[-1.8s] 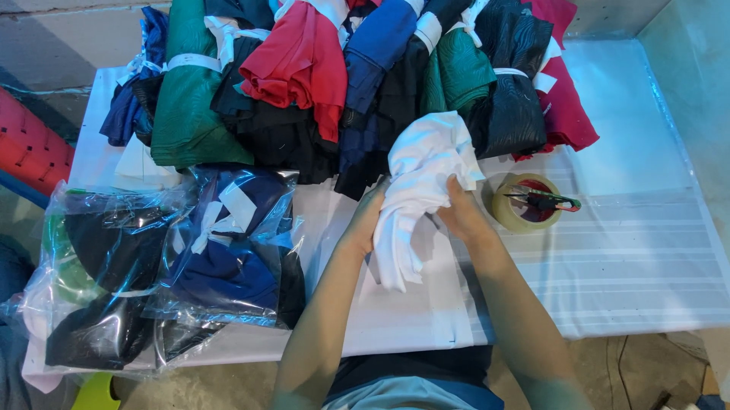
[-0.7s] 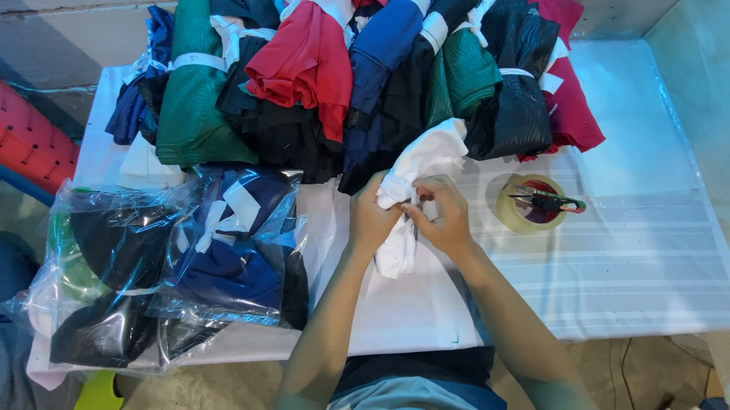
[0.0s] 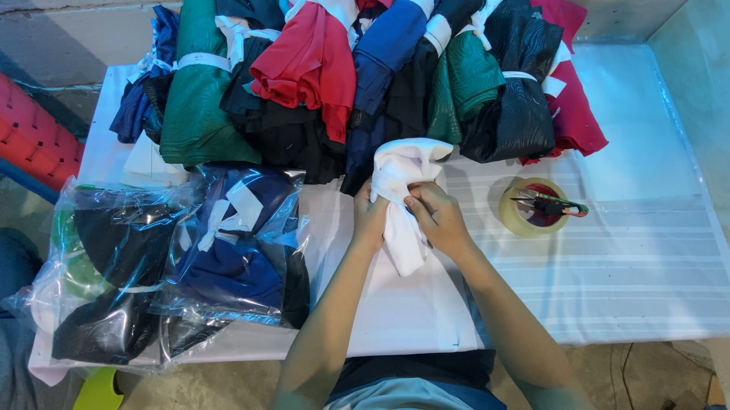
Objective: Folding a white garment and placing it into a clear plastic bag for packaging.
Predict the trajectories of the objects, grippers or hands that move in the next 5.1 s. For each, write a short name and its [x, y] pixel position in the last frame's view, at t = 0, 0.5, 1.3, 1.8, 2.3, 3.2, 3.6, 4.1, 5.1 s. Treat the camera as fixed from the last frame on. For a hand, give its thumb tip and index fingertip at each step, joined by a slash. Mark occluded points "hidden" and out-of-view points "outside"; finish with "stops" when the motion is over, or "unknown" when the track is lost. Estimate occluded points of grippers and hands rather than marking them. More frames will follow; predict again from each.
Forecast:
white cloth bundle tied with a strip: [397, 196] [401, 200] [408, 201] [410, 199] [407, 199] [403, 204] [396, 203] [409, 211] [394, 212]
left hand: [395, 184]/[389, 171] [408, 195]/[409, 192] [394, 178]/[399, 180] [419, 199]/[410, 176] [419, 206]/[424, 198] [394, 187]/[398, 210] [388, 183]/[395, 211] [419, 209]/[429, 189] [391, 180]/[395, 170]
right hand: [408, 192]/[406, 201] [414, 190]/[413, 206] [422, 187]/[424, 200] [425, 185]/[424, 194] [425, 190]/[421, 195] [420, 189]/[421, 190] [417, 196]/[410, 201] [419, 198]/[411, 194] [412, 192]/[400, 178]

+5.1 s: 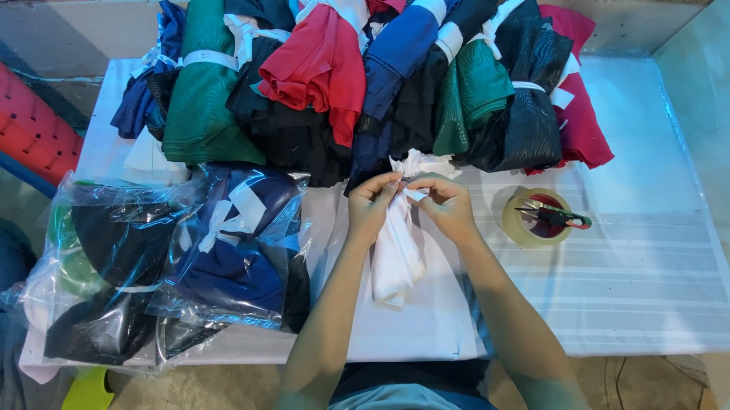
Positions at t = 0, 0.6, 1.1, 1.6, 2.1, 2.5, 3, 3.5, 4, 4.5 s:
left hand: [397, 184]/[402, 175] [409, 183]/[411, 192] [409, 189]/[412, 187] [412, 194]/[420, 192] [415, 188]/[418, 204] [402, 181]/[408, 188] [397, 174]/[403, 189] [394, 180]/[401, 185] [400, 181]/[407, 187] [399, 178]/[395, 197]
right hand: [418, 197]/[407, 183] [427, 190]/[422, 167] [429, 187]/[416, 192] [425, 191]/[426, 204] [425, 198]/[419, 188] [435, 182]/[428, 186] [443, 167]/[440, 170] [414, 199]/[409, 200] [426, 208]/[417, 210] [412, 207]/[405, 204]

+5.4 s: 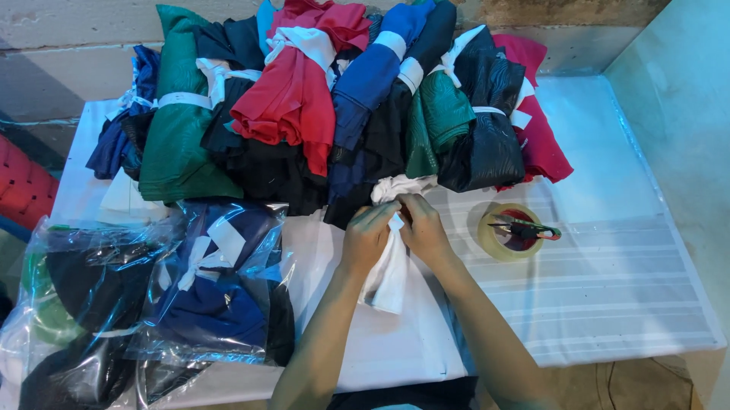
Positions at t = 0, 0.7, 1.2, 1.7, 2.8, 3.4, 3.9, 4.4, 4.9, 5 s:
white cloth bundle tied with a strip: [394, 237] [384, 235] [384, 238] [385, 239] [387, 236] [384, 238] [382, 235] [385, 237] [380, 236] [376, 237]
left hand: [387, 211]/[403, 203] [385, 192]/[383, 194] [388, 199]/[388, 197] [384, 198]/[383, 198] [382, 197]/[382, 197] [374, 195]/[381, 201] [348, 185]/[360, 199] [354, 183]/[361, 200] stops
right hand: [403, 208]/[397, 201] [397, 206]/[396, 200] [399, 207]/[395, 204] [396, 209]/[398, 210] [402, 203]/[411, 196] [402, 204]/[403, 208] [409, 203]/[408, 211] [403, 199]/[405, 210] [403, 210]/[405, 220] [402, 209]/[403, 220]

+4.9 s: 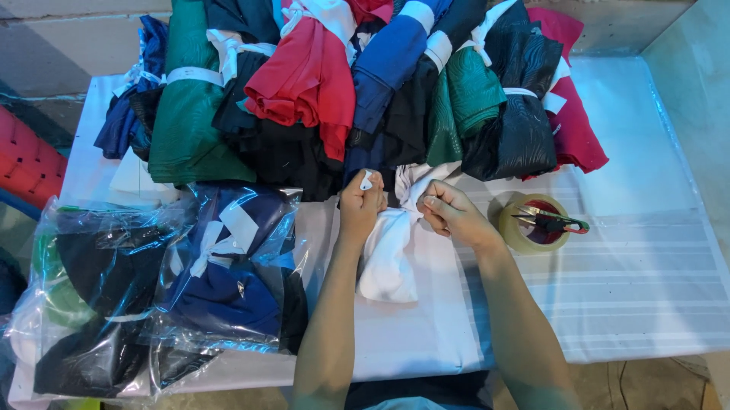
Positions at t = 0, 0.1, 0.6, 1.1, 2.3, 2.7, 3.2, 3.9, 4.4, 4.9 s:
white cloth bundle tied with a strip: [398, 224] [394, 225] [399, 238] [396, 224] [395, 210] [395, 214] [408, 207] [407, 206] [410, 213] [412, 204]
left hand: [374, 174]/[383, 193] [373, 173]/[381, 191] [416, 223]/[410, 192] [416, 219]/[413, 186] [385, 189]/[414, 205] [367, 174]/[396, 191] [412, 214]/[416, 205] [418, 212]/[417, 204] [421, 220]/[421, 218] [418, 208]/[415, 189]
right hand: [424, 197]/[425, 209] [423, 197]/[423, 209] [422, 190]/[422, 189] [421, 197]/[424, 174] [443, 178]/[448, 210] [425, 196]/[430, 187] [423, 197]/[430, 203] [423, 200]/[434, 189] [422, 205]/[432, 210] [427, 197]/[437, 194]

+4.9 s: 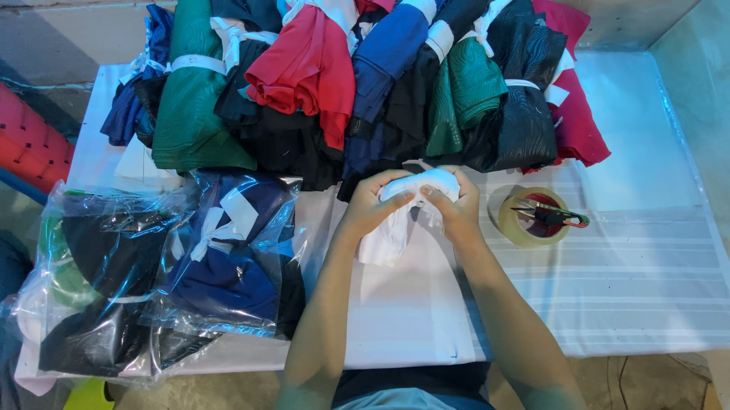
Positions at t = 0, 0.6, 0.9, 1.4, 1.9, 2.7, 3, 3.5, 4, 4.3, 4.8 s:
white cloth bundle tied with a strip: [407, 191] [419, 176] [391, 194] [402, 208] [414, 211] [412, 213] [418, 221] [411, 214] [399, 213] [401, 213] [405, 216]
left hand: [413, 195]/[412, 177] [418, 188]/[402, 221] [383, 170]/[393, 172] [391, 180]/[400, 177] [430, 217]/[426, 192] [401, 190]/[405, 189] [409, 191]/[408, 202] [405, 182]/[407, 195] [387, 175]/[398, 180] [402, 182]/[408, 188] [412, 198]/[414, 193]
right hand: [422, 184]/[433, 181] [435, 180]/[460, 179] [392, 234]/[396, 204] [414, 193]/[418, 194] [438, 179]/[435, 189] [441, 176]/[441, 181] [439, 174]/[441, 185] [435, 179]/[439, 192] [422, 191]/[417, 195] [428, 195]/[419, 203] [419, 190]/[419, 200]

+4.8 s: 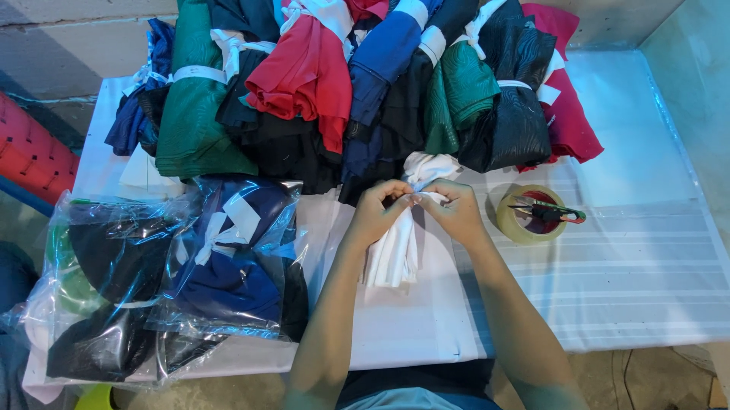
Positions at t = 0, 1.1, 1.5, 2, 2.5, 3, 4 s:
left hand: [410, 199]/[411, 194] [393, 188]/[399, 187] [399, 188]/[407, 182] [394, 184]/[398, 183] [406, 191]/[389, 176] [405, 196]/[401, 184] [392, 184]/[396, 181]
right hand: [416, 190]/[417, 200] [417, 185]/[410, 188] [420, 183]/[408, 182] [417, 183]/[408, 186] [409, 190]/[409, 188] [415, 188]/[416, 188] [422, 200]/[409, 190]

